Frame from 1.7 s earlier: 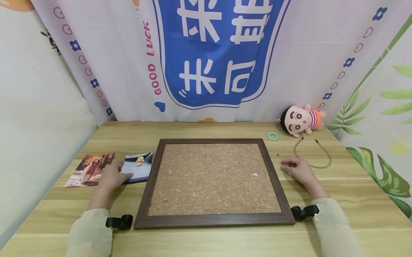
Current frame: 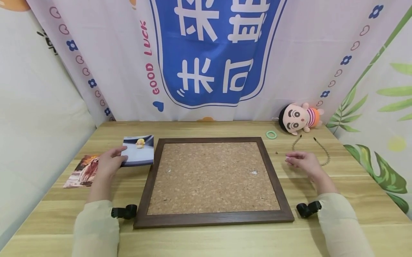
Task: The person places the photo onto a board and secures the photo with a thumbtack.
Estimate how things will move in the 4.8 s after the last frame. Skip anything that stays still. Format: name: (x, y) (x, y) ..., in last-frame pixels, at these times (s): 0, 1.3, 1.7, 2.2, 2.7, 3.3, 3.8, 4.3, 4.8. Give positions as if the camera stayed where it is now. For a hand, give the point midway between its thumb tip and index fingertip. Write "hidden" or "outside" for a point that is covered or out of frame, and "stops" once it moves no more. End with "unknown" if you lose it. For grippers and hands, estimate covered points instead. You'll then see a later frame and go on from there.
blue photo with yellow duck: (138, 151) (220, 141) (238, 147) (245, 153) (246, 155) (246, 156) (246, 156) (245, 156) hidden
small thumbtack: (286, 156) (258, 130) (257, 131) (255, 135) (247, 140) (245, 144) stops
left hand: (121, 150) (205, 141) (223, 147) (231, 153) (232, 155) stops
right hand: (281, 156) (253, 128) (251, 130) (248, 134) (242, 139) (239, 142) stops

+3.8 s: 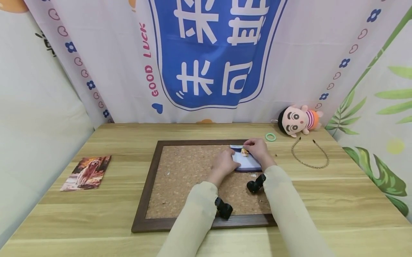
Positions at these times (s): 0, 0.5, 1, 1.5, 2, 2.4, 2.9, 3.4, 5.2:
right hand: (238, 145) (238, 145) (238, 146) (238, 146) (239, 145) (238, 146) (240, 140) (250, 125) (268, 154)

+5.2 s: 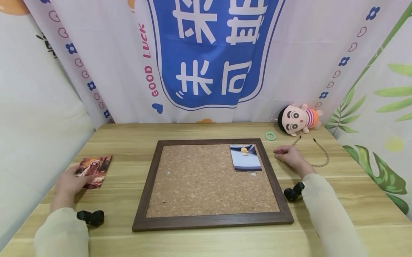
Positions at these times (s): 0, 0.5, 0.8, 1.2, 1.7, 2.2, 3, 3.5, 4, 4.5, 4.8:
dog photo in autumn colors: (89, 173) (91, 173) (97, 174) (102, 173) (112, 170) (126, 151) (176, 155) (176, 159) stops
small thumbtack: (275, 153) (275, 154) (277, 155) (276, 155) (277, 155) (278, 140) (240, 135) (202, 152) (191, 162) stops
left hand: (82, 170) (85, 171) (84, 174) (85, 174) (92, 168) (113, 148) (158, 152) (159, 157) (161, 158) stops
right hand: (268, 153) (270, 155) (271, 155) (271, 155) (272, 152) (272, 140) (234, 135) (197, 153) (185, 163) stops

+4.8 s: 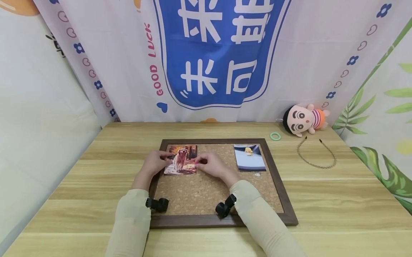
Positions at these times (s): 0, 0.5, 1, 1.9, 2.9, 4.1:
small thumbtack: (195, 162) (195, 162) (190, 146) (183, 145) (182, 145) hidden
left hand: (166, 158) (172, 156) (176, 156) unknown
right hand: (190, 164) (190, 164) (185, 147) (177, 145) (176, 146) unknown

